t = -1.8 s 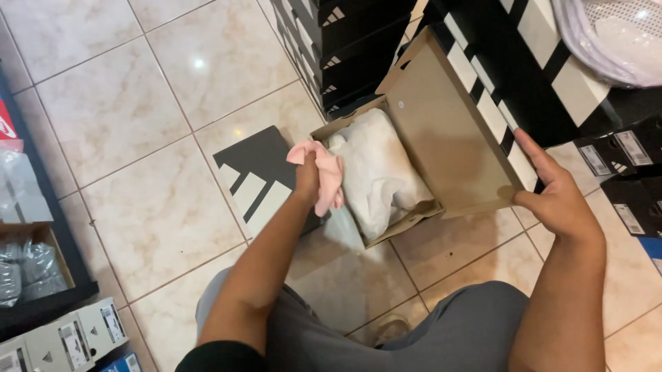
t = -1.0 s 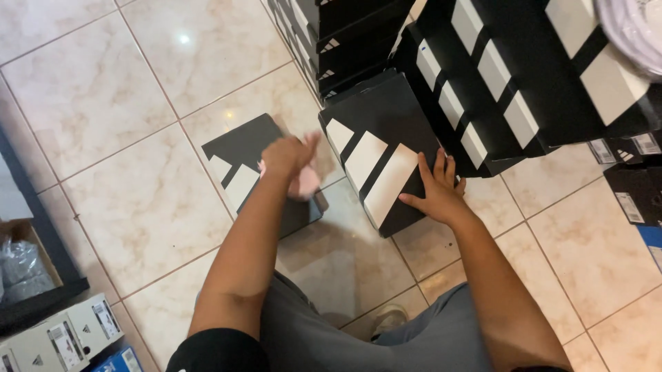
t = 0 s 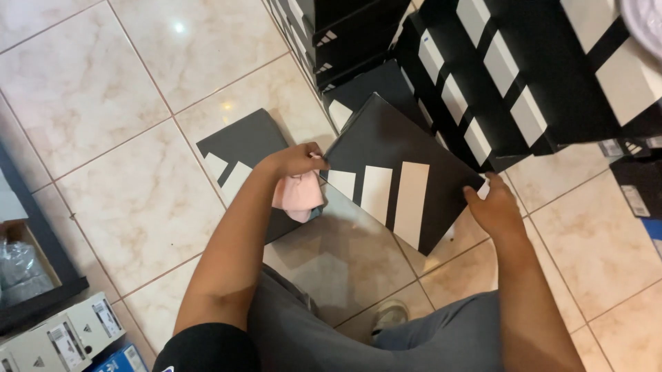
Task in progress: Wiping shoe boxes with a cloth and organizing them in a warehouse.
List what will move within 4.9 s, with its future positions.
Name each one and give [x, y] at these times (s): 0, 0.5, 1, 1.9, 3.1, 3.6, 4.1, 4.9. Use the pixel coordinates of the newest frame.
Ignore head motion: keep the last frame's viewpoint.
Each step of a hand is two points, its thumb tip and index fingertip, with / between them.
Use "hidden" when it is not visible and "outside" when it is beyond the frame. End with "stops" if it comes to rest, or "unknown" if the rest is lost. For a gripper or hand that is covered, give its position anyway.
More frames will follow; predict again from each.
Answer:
pink cloth: [299, 194] [310, 194] [277, 227] hidden hidden hidden outside outside
black Adidas shoe box: [398, 174] [394, 166] [385, 189] hidden hidden hidden outside outside
left hand: [332, 167]/[322, 160] [342, 166]/[324, 151] [306, 186]/[302, 166] unknown
right hand: [465, 189]/[488, 175] [442, 169]/[457, 166] [466, 184]/[457, 187] unknown

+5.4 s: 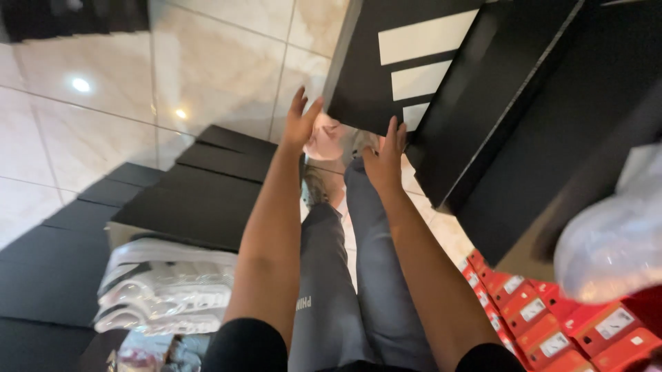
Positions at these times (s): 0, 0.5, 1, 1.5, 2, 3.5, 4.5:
pink cloth: [326, 137] [385, 177] [370, 301] [335, 344] [290, 230] [327, 192] [298, 235]
black Adidas shoe box: [398, 62] [378, 37] [378, 37] [378, 37] hidden hidden hidden
black Adidas shoe box: [220, 282] [220, 282] [220, 282] [220, 282] [220, 282] [262, 253] [260, 263]
left hand: [322, 97]/[302, 89] [366, 161]/[371, 161] [358, 318]/[359, 291] [311, 358]/[311, 347] [271, 239]/[262, 232] [246, 218]/[240, 215] [254, 234]/[250, 230]
right hand: [368, 148]/[395, 115] [370, 211]/[409, 158] [360, 316]/[376, 301] [335, 349]/[333, 342] [296, 233]/[287, 229] [322, 196]/[325, 178] [304, 244]/[295, 239]

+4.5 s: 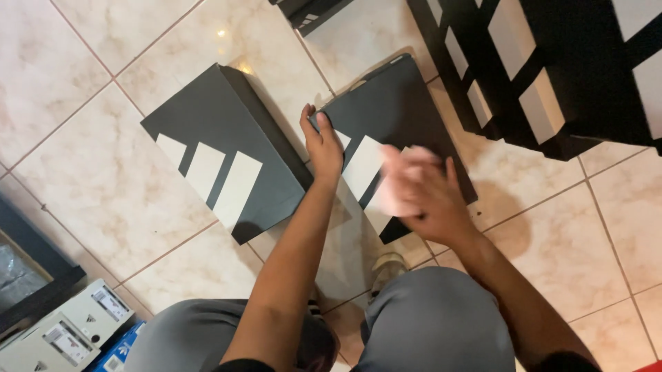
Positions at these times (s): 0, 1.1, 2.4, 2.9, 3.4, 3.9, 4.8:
pink cloth: [405, 181] [351, 84] [451, 159] [413, 173] [470, 181] [515, 185] [492, 186]
black Adidas shoe box: [391, 145] [322, 176] [390, 163] [407, 150] [430, 158] [580, 252] [554, 264]
left hand: [320, 115]/[308, 106] [314, 119]/[287, 108] [304, 118]/[301, 112] [305, 114]/[301, 109] [317, 110]/[309, 99] [381, 155]/[361, 125] [412, 171]/[416, 143]
right hand: [396, 205]/[394, 183] [346, 84]/[340, 86] [433, 178]/[449, 162] [409, 195]/[396, 173] [450, 192]/[479, 170] [509, 193]/[528, 185] [494, 192]/[492, 184]

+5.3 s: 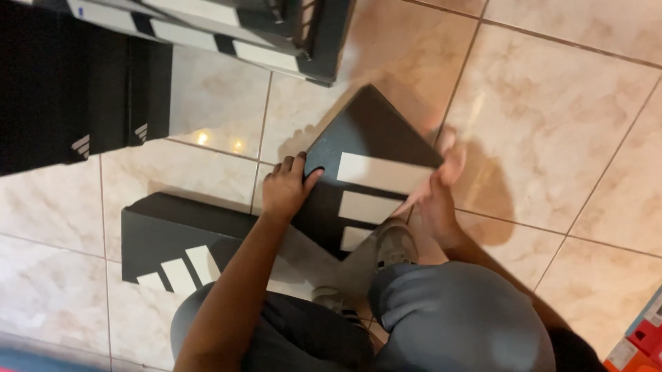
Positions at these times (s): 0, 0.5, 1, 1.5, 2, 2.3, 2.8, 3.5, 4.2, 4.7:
pink cloth: [445, 165] [415, 175] [420, 181] [387, 205] [429, 207] [434, 146] [347, 144] [311, 170] [311, 147] [314, 162]
black Adidas shoe box: [364, 170] [369, 125] [365, 119] [369, 115] [374, 120] [379, 128] [378, 155] [365, 152] [368, 139] [369, 146]
left hand: [321, 173]/[301, 154] [327, 141]/[305, 118] [330, 140]/[307, 120] [331, 136]/[312, 118] [338, 142]/[318, 121] [343, 144]/[325, 120] [348, 141]/[335, 101] [299, 137]/[286, 96] [298, 131]/[284, 84] [307, 143]/[292, 90]
right hand: [440, 174]/[426, 177] [402, 187]/[401, 183] [412, 185]/[419, 160] [389, 211]/[392, 207] [423, 182]/[430, 168] [436, 134]/[453, 136] [332, 182]/[343, 141] [294, 208]/[280, 183] [298, 171]/[307, 134] [298, 188]/[310, 144]

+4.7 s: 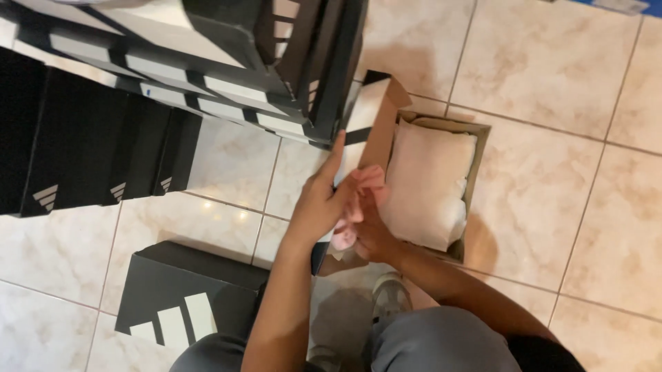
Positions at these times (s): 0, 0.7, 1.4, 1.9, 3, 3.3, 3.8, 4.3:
pink cloth: [360, 202] [493, 203] [476, 219] [534, 224] hidden hidden hidden hidden
black Adidas shoe box: [414, 181] [424, 187] [426, 187] [469, 151] hidden hidden hidden hidden
left hand: [355, 179]/[342, 134] [398, 195]/[398, 163] [390, 199]/[375, 184] [399, 195]/[384, 156] unknown
right hand: [345, 226]/[357, 186] [531, 207]/[517, 193] [447, 233]/[453, 224] [498, 241]/[506, 222] unknown

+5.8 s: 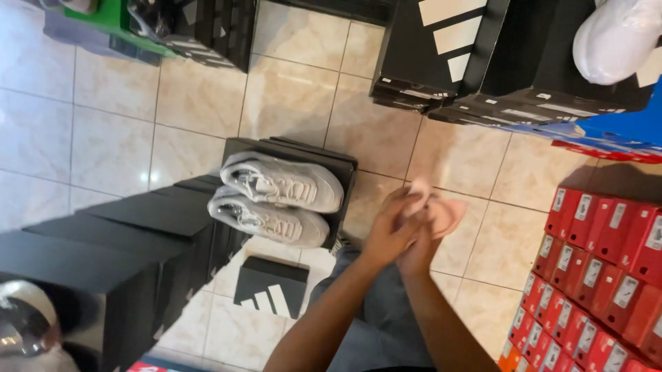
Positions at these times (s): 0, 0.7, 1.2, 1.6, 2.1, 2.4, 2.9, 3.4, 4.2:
pink cloth: [434, 210] [351, 341] [291, 343] [277, 301] [276, 322] outside outside outside [298, 290]
black Adidas shoe box: [271, 288] [271, 288] [271, 288] [279, 287] [286, 294] [254, 332] outside outside [358, 178]
left hand: [424, 216]/[421, 196] [338, 347]/[336, 338] [287, 355]/[286, 348] [275, 327]/[270, 325] [267, 329]/[267, 323] outside outside outside [249, 280]/[257, 235]
right hand: [423, 211]/[429, 206] [340, 345]/[343, 330] [287, 353]/[288, 346] [287, 306]/[280, 288] [283, 314]/[277, 301] [268, 370]/[268, 335] outside outside [372, 339]/[439, 252]

